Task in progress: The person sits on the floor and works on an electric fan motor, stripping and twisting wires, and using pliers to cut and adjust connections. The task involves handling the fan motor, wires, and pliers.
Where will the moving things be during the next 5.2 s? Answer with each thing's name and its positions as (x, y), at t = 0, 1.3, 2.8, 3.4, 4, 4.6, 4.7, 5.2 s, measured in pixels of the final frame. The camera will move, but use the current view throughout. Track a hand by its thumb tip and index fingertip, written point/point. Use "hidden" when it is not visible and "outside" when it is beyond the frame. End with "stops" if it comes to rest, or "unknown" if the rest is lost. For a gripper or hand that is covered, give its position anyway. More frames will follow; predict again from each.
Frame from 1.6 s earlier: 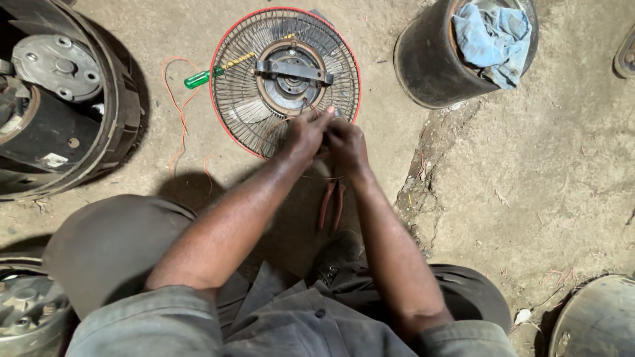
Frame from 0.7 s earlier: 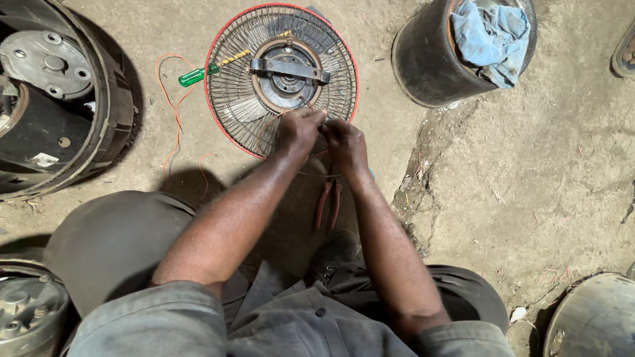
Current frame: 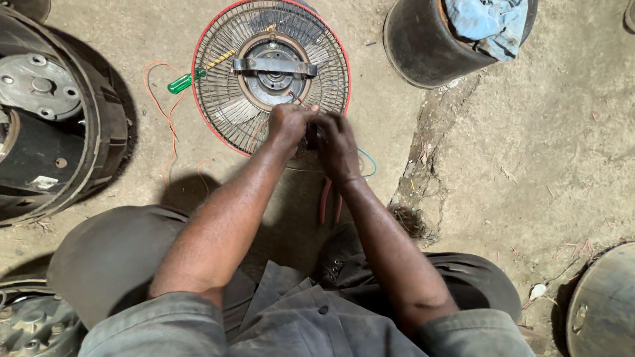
roll of black electrical tape: (312, 136) (309, 128) (311, 137) (314, 136) (330, 126) (317, 136) (319, 137) (327, 153)
orange and green fan lead wires: (357, 171) hidden (307, 164) (313, 160) (320, 156) (323, 161) (324, 162) (345, 153)
left hand: (314, 109)/(309, 121) (302, 111)/(297, 118) (314, 119)/(318, 121) (314, 117)/(320, 117) (317, 115)/(317, 120) (317, 123)/(319, 121) (320, 128)/(323, 125) (319, 134)/(322, 137)

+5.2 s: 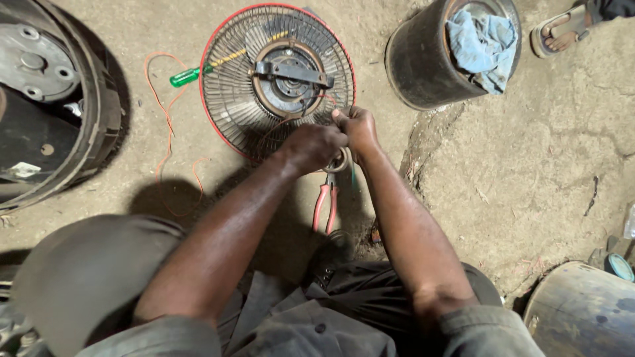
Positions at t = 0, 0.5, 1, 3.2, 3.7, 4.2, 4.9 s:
roll of black electrical tape: (336, 161) (275, 139) (304, 144) hidden hidden (292, 125) (307, 123)
orange and green fan lead wires: (352, 164) (322, 162) (324, 152) (337, 161) (340, 164) (336, 151) (350, 155)
left hand: (331, 141)/(333, 144) (280, 133)/(279, 131) (303, 137)/(307, 137) unknown
right hand: (332, 108)/(333, 118) (324, 120)/(325, 135) (310, 111)/(308, 116) (305, 109)/(302, 119) (300, 109)/(300, 120) (324, 106)/(313, 107) (329, 113)/(326, 121)

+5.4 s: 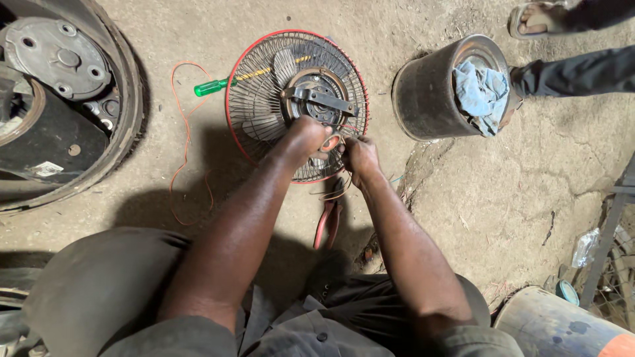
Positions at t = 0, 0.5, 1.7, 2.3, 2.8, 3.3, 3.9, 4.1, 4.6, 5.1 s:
roll of black electrical tape: (330, 143) (330, 135) (339, 149) (336, 136) (343, 134) (338, 132) (333, 131) (335, 128) (346, 136) (341, 136)
orange and green fan lead wires: (348, 181) (356, 194) (349, 175) (347, 189) (337, 189) (360, 174) (349, 190) (342, 196) (334, 197) (350, 174)
left hand: (333, 124)/(335, 131) (338, 118)/(331, 126) (337, 138)/(331, 143) (345, 121)/(334, 132) (335, 127)/(337, 123) (347, 136)/(336, 140) (335, 120)/(327, 119) (336, 119)/(331, 115) (338, 133)/(346, 124) (343, 129)/(334, 136)
right hand: (345, 136)/(341, 137) (342, 143)/(341, 140) (350, 135)/(341, 138) (343, 146)/(344, 145) (339, 139)/(345, 136) (352, 124)/(345, 136) (345, 140)/(346, 141) (339, 144)/(344, 146) (338, 148)/(344, 143) (352, 126)/(342, 133)

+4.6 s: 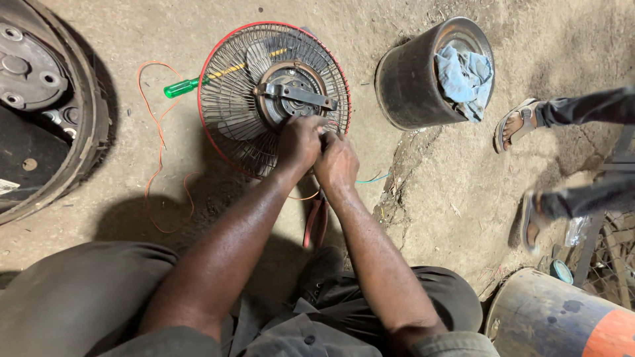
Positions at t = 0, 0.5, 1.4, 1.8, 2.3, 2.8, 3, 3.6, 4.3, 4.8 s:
roll of black electrical tape: (325, 130) (321, 130) (314, 118) (320, 124) (318, 136) (315, 137) (316, 141) (317, 124) (314, 125) (316, 138)
orange and green fan lead wires: (317, 193) (334, 169) (335, 174) (316, 182) (332, 165) (336, 171) (334, 171) (327, 190) (309, 174) (334, 164)
left hand: (317, 127)/(325, 118) (322, 123)/(314, 130) (322, 110)/(307, 112) (318, 109)/(318, 105) (312, 127)/(306, 125) (315, 133)/(309, 129) (317, 128)/(312, 128) (311, 116)/(307, 106) (314, 108)/(314, 105) (324, 131)/(321, 133)
right hand: (318, 143)/(324, 137) (332, 119)/(323, 127) (320, 132)/(323, 139) (318, 135)/(322, 138) (324, 124)/(326, 129) (329, 124)/(327, 128) (329, 128)/(324, 130) (320, 135)/(322, 132) (312, 134)/(318, 132) (326, 121)/(323, 124)

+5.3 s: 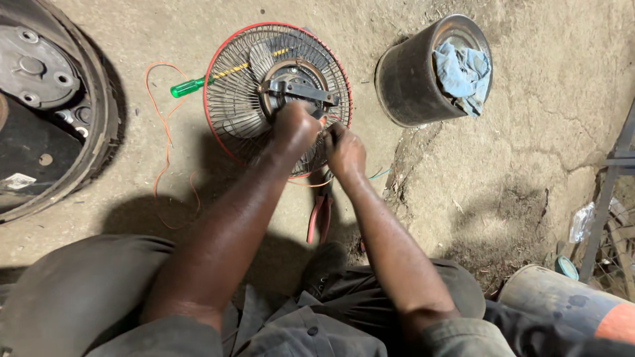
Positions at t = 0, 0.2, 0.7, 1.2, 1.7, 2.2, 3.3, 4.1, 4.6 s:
roll of black electrical tape: (319, 120) (327, 118) (326, 121) (319, 133) (310, 134) (311, 130) (318, 133) (324, 140) (317, 143)
orange and green fan lead wires: (329, 179) (323, 185) (319, 183) (337, 163) (335, 158) (332, 156) (344, 175) (334, 178) (328, 188)
left hand: (322, 117)/(317, 114) (324, 117)/(323, 109) (312, 113)/(320, 102) (321, 126)/(318, 130) (323, 131)/(326, 128) (320, 125)/(320, 125) (311, 121)/(315, 121) (311, 121)/(313, 124) (310, 128)/(314, 129)
right hand: (326, 132)/(331, 132) (320, 140)/(326, 130) (317, 140)/(320, 129) (330, 121)/(323, 119) (304, 118)/(324, 124) (308, 119)/(322, 121) (313, 145)/(315, 141) (317, 142)/(316, 146) (327, 152)/(320, 133)

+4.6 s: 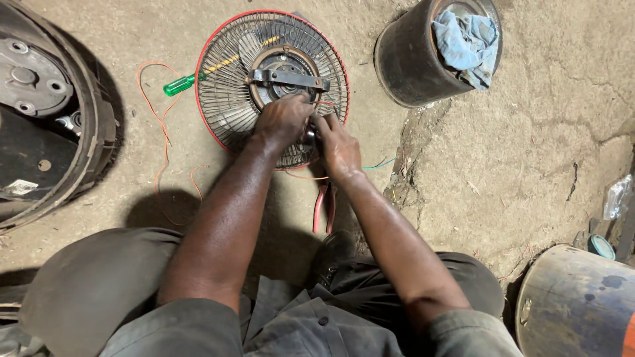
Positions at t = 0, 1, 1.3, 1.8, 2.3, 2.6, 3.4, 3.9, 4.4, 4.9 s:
roll of black electrical tape: (313, 131) (315, 129) (326, 117) (311, 125) (308, 139) (306, 134) (272, 114) (310, 125) stops
orange and green fan lead wires: (327, 177) (330, 177) (330, 176) (332, 169) (329, 158) (327, 149) (326, 157) (331, 153) (381, 171) (383, 163)
left hand: (304, 116)/(309, 116) (306, 111)/(314, 110) (309, 114)/(314, 114) (298, 109)/(293, 115) (309, 135)/(306, 138) (309, 130)/(305, 131) (278, 106)/(281, 99) (308, 127)/(316, 107) (307, 123)/(312, 110) (307, 125)/(310, 112)
right hand: (324, 139)/(315, 120) (322, 128)/(330, 114) (330, 121)/(342, 105) (310, 119)/(313, 115) (300, 118)/(301, 118) (303, 121)/(303, 127) (315, 128)/(318, 128) (324, 119)/(326, 120) (355, 139)/(344, 146) (417, 190)/(410, 192)

